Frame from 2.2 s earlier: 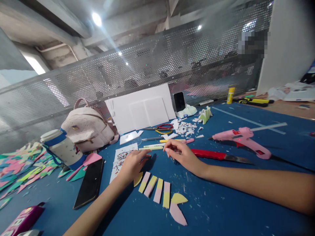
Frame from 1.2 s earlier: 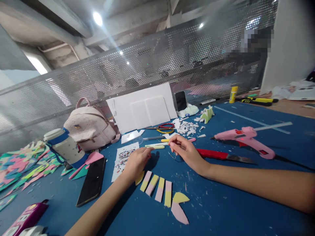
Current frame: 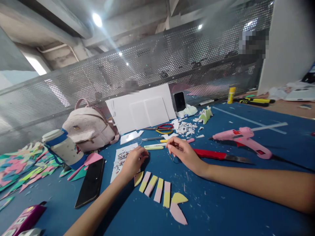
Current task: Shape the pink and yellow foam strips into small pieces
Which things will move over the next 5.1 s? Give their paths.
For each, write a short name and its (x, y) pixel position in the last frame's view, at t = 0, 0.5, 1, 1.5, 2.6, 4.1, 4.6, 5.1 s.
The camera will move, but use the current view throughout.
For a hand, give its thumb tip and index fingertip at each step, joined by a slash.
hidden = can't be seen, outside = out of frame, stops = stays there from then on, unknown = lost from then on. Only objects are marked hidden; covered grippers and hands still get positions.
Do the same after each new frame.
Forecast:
left hand: (145, 155)/(149, 156) (148, 153)/(148, 155) (152, 154)/(150, 153) (151, 155)/(150, 151) (151, 154)/(150, 151) (159, 162)/(162, 163) stops
right hand: (167, 144)/(169, 148) (166, 147)/(167, 151) (165, 152)/(166, 156) (165, 156)/(167, 160) (165, 157)/(167, 160) (165, 163)/(164, 162) stops

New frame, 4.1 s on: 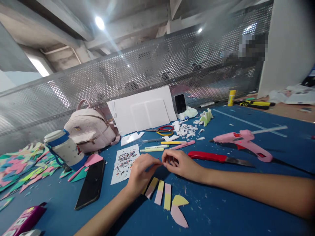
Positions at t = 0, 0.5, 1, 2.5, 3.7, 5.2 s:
right hand: (166, 165)/(165, 164) (166, 165)/(163, 163) (164, 166)/(163, 165) (165, 166)/(163, 165) (162, 170)/(164, 167) (162, 164)/(163, 166)

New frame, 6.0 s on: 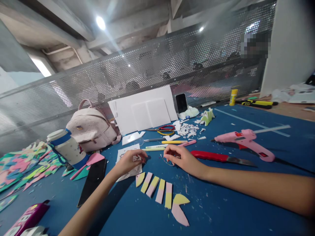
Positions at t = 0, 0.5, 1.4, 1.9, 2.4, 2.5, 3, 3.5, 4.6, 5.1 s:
left hand: (143, 160)/(148, 158) (142, 163)/(149, 159) (156, 159)/(156, 152) (157, 161)/(158, 155) (158, 162)/(159, 156) (158, 163)/(159, 157) (154, 161)/(156, 153) (156, 165)/(157, 155) (156, 167)/(159, 158) (156, 167)/(159, 158)
right hand: (163, 155)/(166, 158) (163, 155)/(165, 158) (164, 158)/(165, 161) (165, 159)/(165, 161) (165, 159)/(166, 161) (165, 159)/(167, 160) (167, 164)/(168, 164) (167, 167)/(165, 167) (167, 166)/(168, 165) (167, 167)/(168, 166)

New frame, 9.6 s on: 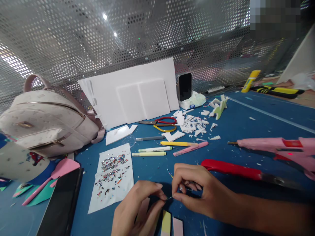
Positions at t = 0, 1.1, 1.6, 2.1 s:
thin beaded thread: (176, 191) (176, 205) (177, 211) (180, 199)
left hand: (156, 200)/(162, 188) (167, 208)/(168, 193) (170, 214)/(168, 203) (163, 206)/(171, 204)
right hand: (175, 194)/(177, 197) (176, 210)/(173, 209) (177, 214)/(173, 215) (182, 205)/(179, 205)

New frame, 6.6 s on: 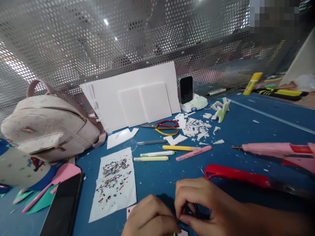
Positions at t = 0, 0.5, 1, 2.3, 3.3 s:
thin beaded thread: (187, 211) (187, 212) (186, 209) (187, 187) (179, 187)
right hand: (183, 218)/(183, 222) (181, 218)/(181, 221) (182, 216)/(182, 218) (186, 163)/(187, 171) (181, 175)/(183, 181)

